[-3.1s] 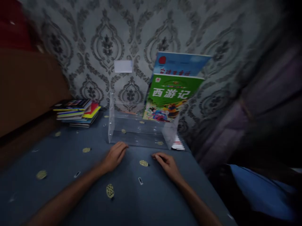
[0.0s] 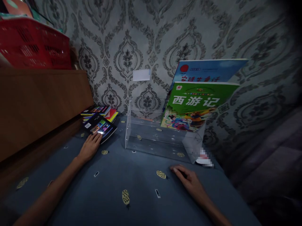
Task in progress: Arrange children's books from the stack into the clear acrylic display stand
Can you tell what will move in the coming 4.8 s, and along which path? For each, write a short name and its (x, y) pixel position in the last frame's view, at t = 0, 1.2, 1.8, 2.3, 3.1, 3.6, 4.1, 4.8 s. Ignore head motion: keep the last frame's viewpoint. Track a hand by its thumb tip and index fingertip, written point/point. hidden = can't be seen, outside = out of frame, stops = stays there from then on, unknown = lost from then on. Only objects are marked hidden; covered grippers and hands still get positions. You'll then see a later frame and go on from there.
black book with colorful pictures: (100, 127) (105, 150) (110, 176) (152, 203) (182, 211) stops
left hand: (98, 142)/(103, 136) (96, 145)/(95, 139) (102, 164)/(104, 153) (137, 188)/(144, 174) (162, 101)/(166, 89) (167, 95)/(171, 85) (173, 86)/(176, 87) (177, 83)/(176, 89)
right hand: (172, 167)/(169, 172) (172, 169)/(168, 172) (171, 170)/(169, 175) (173, 170)/(169, 172) (231, 96)/(234, 89) (229, 85)/(228, 81) (199, 90)/(196, 84) (195, 94)/(192, 87)

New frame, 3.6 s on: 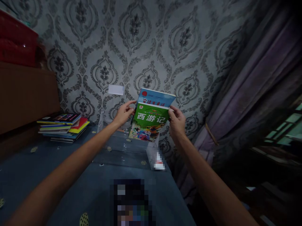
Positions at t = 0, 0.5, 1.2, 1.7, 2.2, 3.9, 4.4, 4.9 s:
blue book with cartoon carp: hidden hidden hidden (132, 115) hidden (146, 110) (150, 115) (150, 115)
left hand: (133, 111)/(137, 103) (137, 104)/(140, 105) (140, 102)/(139, 107) (132, 105)/(129, 108) unknown
right hand: (169, 109)/(169, 106) (153, 110)/(152, 105) (150, 112)/(149, 107) (150, 111)/(149, 107) (150, 110)/(148, 103) (151, 121)/(152, 122) (156, 125)/(154, 122) (156, 126)/(155, 123)

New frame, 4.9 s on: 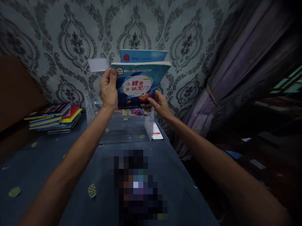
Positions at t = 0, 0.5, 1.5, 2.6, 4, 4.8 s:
blue book with cartoon carp: (137, 86) (136, 87) (140, 92) (139, 95) (141, 95) (141, 94)
left hand: (112, 65)/(118, 73) (111, 70)/(118, 75) (122, 72)/(120, 86) (123, 99)/(123, 98) (124, 101)/(124, 98) (121, 104)/(123, 102)
right hand: (147, 98)/(146, 95) (147, 98)/(149, 97) (150, 102)/(152, 104) (150, 100)/(154, 91) (148, 108)/(155, 96) (147, 110)/(153, 100)

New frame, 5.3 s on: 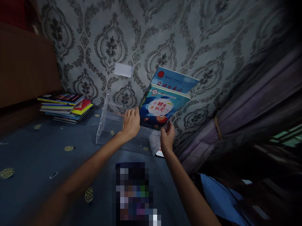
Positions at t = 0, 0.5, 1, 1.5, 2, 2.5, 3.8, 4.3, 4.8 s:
black book with colorful pictures: (133, 193) (133, 193) (133, 193) (133, 193) (133, 193) (133, 193) (134, 196) (122, 188) (119, 187)
left hand: (136, 117)/(138, 108) (130, 115)/(134, 110) (147, 103)/(149, 87) (143, 108)/(145, 91) (132, 129)/(136, 121) (157, 70)/(155, 78) outside/(136, 199) outside/(127, 202) (117, 172)/(121, 165)
right hand: (161, 128)/(168, 119) (161, 129)/(168, 119) (170, 112)/(179, 99) (169, 118)/(178, 108) (157, 151)/(160, 143) (156, 154)/(158, 145) (143, 166)/(139, 160) (138, 163)/(133, 159) (138, 162)/(134, 156)

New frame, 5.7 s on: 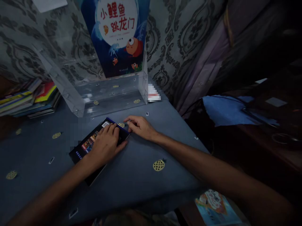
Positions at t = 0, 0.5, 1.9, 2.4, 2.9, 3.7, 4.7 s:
black book with colorful pictures: (99, 148) (101, 146) (100, 145) (100, 144) (100, 145) (97, 145) (100, 138)
left hand: (126, 140)/(119, 131) (124, 135)/(122, 132) (124, 136)/(122, 134) (124, 136)/(122, 135) (124, 137)/(122, 135) (114, 133)/(114, 123) (111, 127)/(108, 119)
right hand: (128, 123)/(122, 123) (128, 122)/(122, 122) (128, 124)/(122, 123) (128, 124)/(122, 123) (127, 127)/(121, 126) (121, 132)/(116, 128) (116, 122)/(111, 118)

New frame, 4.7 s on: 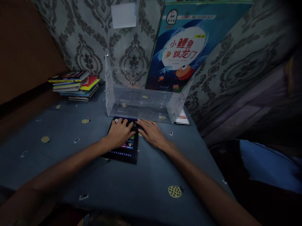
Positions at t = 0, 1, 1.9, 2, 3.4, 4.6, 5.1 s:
black book with colorful pictures: (122, 139) (122, 138) (123, 138) (123, 138) (112, 138) (116, 138) (115, 138)
left hand: (135, 132)/(133, 124) (133, 161)/(134, 153) (133, 160)/(133, 154) (133, 162)/(133, 154) (118, 129)/(122, 125) (117, 163)/(126, 158) (116, 164)/(126, 159)
right hand: (139, 130)/(135, 123) (141, 144)/(133, 137) (141, 156)/(132, 148) (140, 159)/(130, 152) (137, 147)/(133, 148) (130, 165)/(125, 163) (135, 155)/(130, 152)

